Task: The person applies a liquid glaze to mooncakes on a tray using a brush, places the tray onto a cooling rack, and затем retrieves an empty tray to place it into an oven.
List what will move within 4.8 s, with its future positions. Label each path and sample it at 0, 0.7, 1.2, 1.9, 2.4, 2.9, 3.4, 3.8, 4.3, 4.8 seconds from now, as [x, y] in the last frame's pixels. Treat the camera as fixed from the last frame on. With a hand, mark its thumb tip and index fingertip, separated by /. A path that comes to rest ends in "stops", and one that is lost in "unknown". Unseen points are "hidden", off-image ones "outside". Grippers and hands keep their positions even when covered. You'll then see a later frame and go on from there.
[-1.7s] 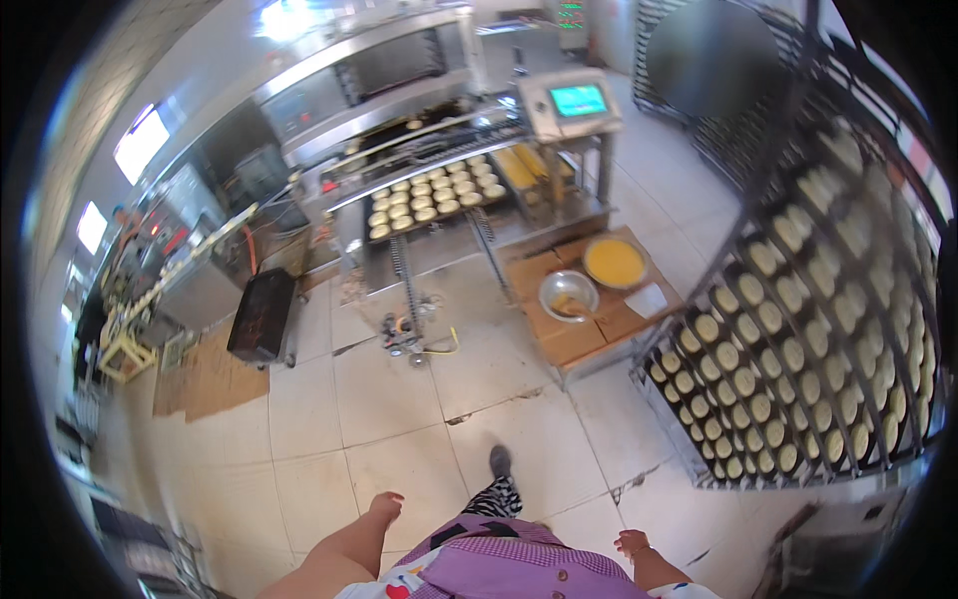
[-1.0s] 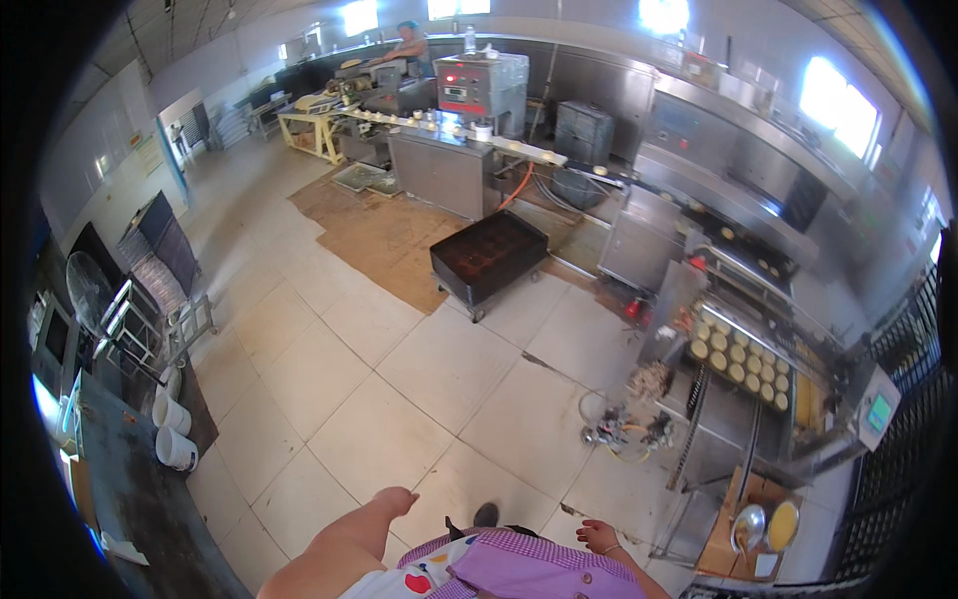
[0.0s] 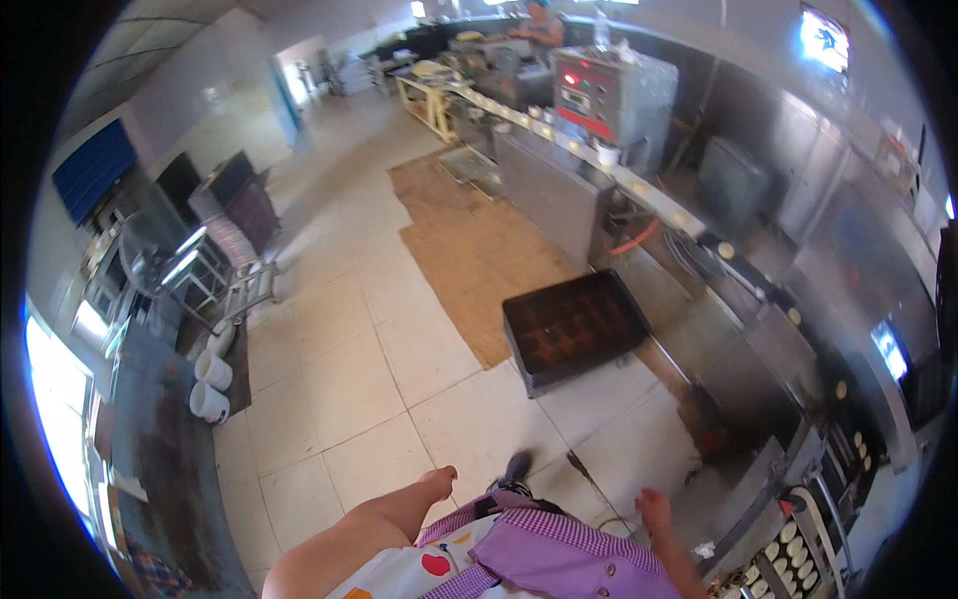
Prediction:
dark baking tray with round marks: [575, 323] [575, 323] [579, 326] [614, 299] [566, 256] [698, 335] [756, 372] [764, 363] [755, 372] [778, 362]
dark baking tray with round marks: hidden hidden hidden [635, 304] [748, 260] [886, 378] [906, 372] [909, 343] [914, 329] [914, 329]
left hand: [451, 484]/[454, 478] [588, 373]/[582, 362] [578, 367]/[576, 370] [583, 301]/[578, 302] [541, 230]/[528, 237] [696, 302]/[686, 295] [765, 337]/[755, 328] [779, 333]/[769, 322] [753, 331]/[743, 324] [741, 310]/[742, 306]
right hand: [639, 500]/[641, 493] [639, 455]/[638, 454] [646, 452]/[644, 455] [613, 351]/[614, 354] [739, 359]/[742, 359] [867, 463]/[873, 460] [886, 438]/[887, 437] [892, 386]/[896, 398] [840, 358]/[837, 358] [791, 380]/[785, 378]

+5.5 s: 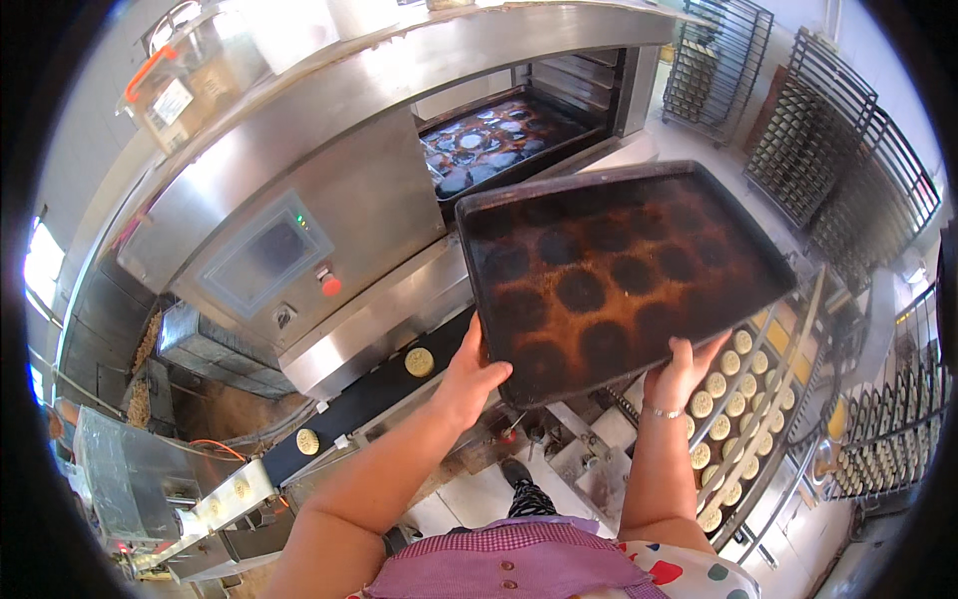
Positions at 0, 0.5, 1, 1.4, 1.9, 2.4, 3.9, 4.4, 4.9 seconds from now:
dark baking tray with round marks: [614, 277] [525, 150] hidden hidden hidden hidden hidden hidden hidden
dark baking tray with round marks: [365, 577] [365, 577] [365, 577] [365, 577] [365, 577] [380, 586] [390, 590] [459, 497] [450, 489]
dark baking tray with faint marks: hidden hidden hidden hidden hidden hidden [567, 464] [598, 186] [508, 109]
left hand: [510, 374]/[500, 307] [473, 309]/[462, 280] [399, 504]/[382, 485] [433, 595]/[415, 585] outside outside/[439, 598] outside [415, 537]/[397, 542] [405, 539]/[390, 550]
right hand: [679, 342]/[723, 311] [526, 186]/[568, 176] [472, 215]/[482, 200] [452, 532]/[450, 528] [492, 588]/[492, 584] [497, 581]/[497, 576] [673, 497]/[673, 469] [682, 229]/[676, 207] [483, 142]/[532, 137]

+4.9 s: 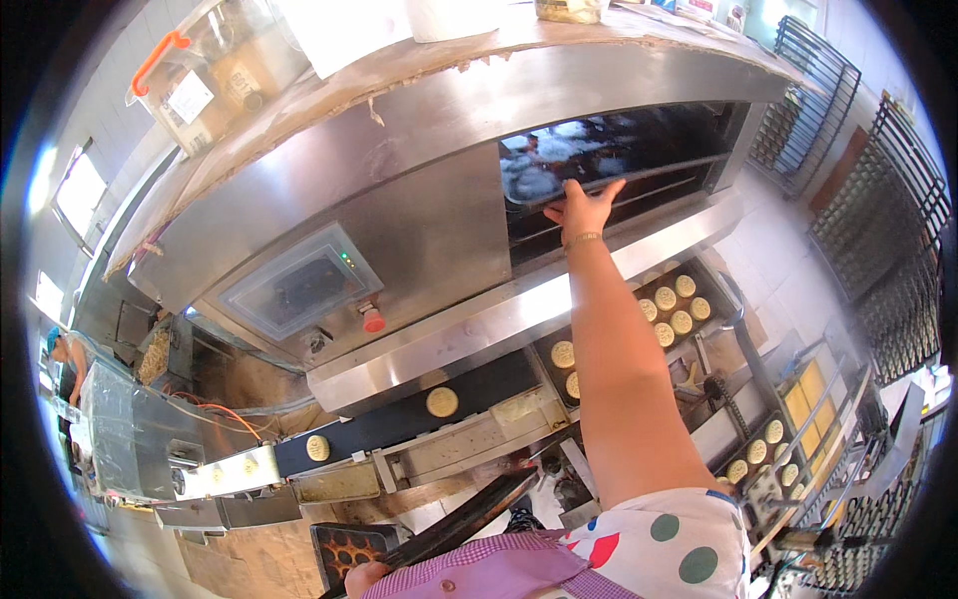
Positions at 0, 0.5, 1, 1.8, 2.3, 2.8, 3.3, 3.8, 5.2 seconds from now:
dark baking tray with round marks: [457, 524] [451, 536] [467, 562] [701, 261] [610, 130] hidden hidden hidden hidden
dark baking tray with round marks: [350, 551] [350, 551] [350, 551] [350, 551] [350, 551] [350, 551] [350, 551] [365, 580] [375, 565]
left hand: [403, 569]/[386, 574] [407, 568]/[390, 570] outside/[338, 596] [582, 347]/[578, 266] [432, 473]/[427, 450] [404, 585]/[395, 574] outside outside outside
right hand: [569, 183]/[622, 185] [486, 489]/[490, 507] outside/[507, 584] [776, 324]/[813, 296] [575, 133]/[619, 132] [481, 454]/[481, 449] outside outside outside

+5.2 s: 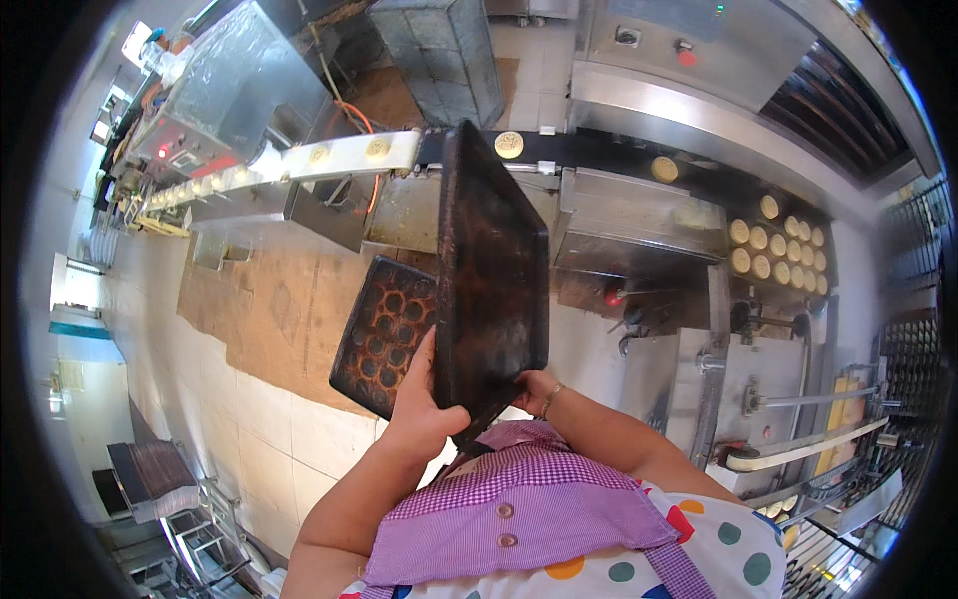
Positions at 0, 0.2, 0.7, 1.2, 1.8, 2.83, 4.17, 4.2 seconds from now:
dark baking tray with round marks: [491, 285] [474, 295] [446, 368] [469, 361] [519, 362] [590, 328] [829, 116] [828, 111]
left hand: [462, 413]/[446, 330] [437, 434]/[411, 330] [314, 456]/[311, 400] [294, 416]/[314, 382] [322, 399]/[352, 369] [352, 421]/[376, 335] [763, 126]/[753, 110] [747, 129]/[737, 113]
right hand: [515, 376]/[504, 374] [543, 374]/[533, 375] [590, 362]/[575, 351] [604, 387]/[601, 376] [657, 430]/[656, 414] [750, 437]/[752, 420] [847, 110]/[865, 139] [843, 100]/[861, 128]

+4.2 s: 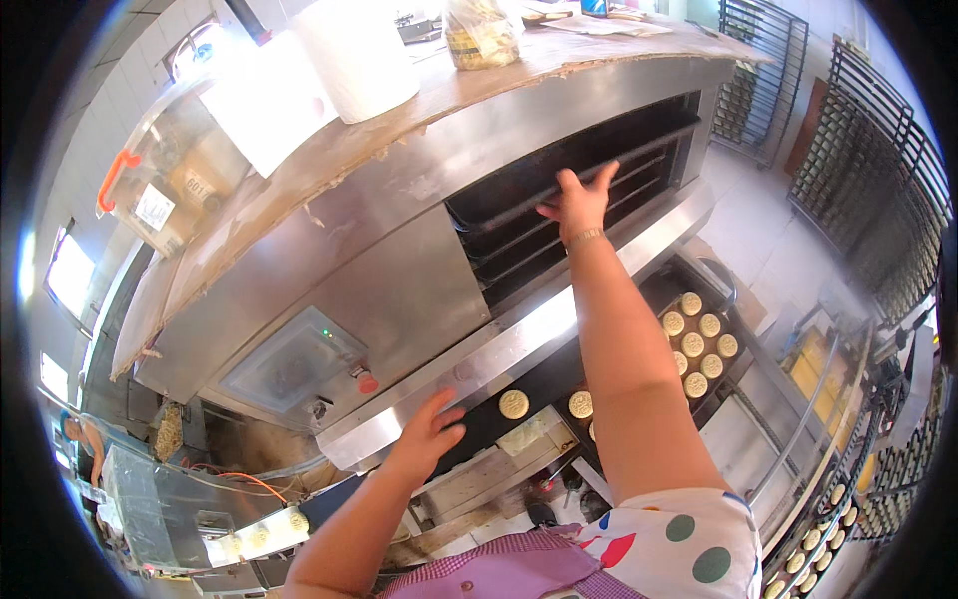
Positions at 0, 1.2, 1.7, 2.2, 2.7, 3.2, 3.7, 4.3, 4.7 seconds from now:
wooden pastry brush: hidden hidden hidden [849, 520] [849, 520] [849, 520] [849, 520] [844, 504] [882, 455]
left hand: [460, 429]/[450, 393] outside outside outside outside [785, 596]/[782, 596] outside outside outside
right hand: [563, 178]/[614, 168] outside outside unknown

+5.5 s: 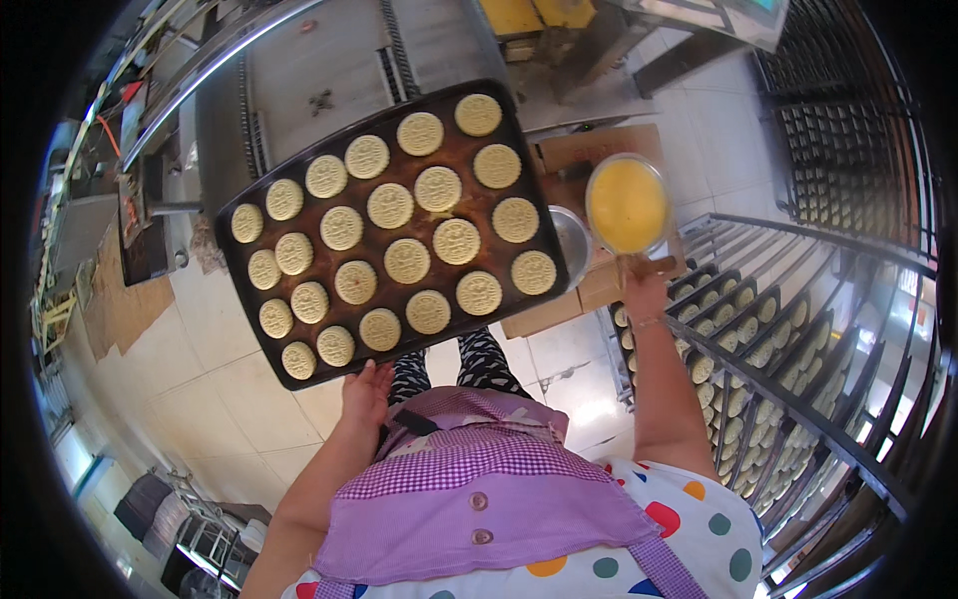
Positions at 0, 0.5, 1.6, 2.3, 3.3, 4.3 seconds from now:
wooden pastry brush: [644, 267] [378, 168] [412, 144] [387, 215] [683, 233] [609, 288]
left hand: [371, 361]/[373, 358] [370, 395]/[375, 398] [321, 417]/[321, 411] [335, 409]/[331, 401] [415, 403]/[407, 392] [381, 418]/[374, 408]
right hand: [635, 272]/[641, 255] [367, 184]/[379, 150] [406, 160]/[424, 152] [386, 227]/[394, 201] [662, 229]/[675, 219] [587, 288]/[610, 257]

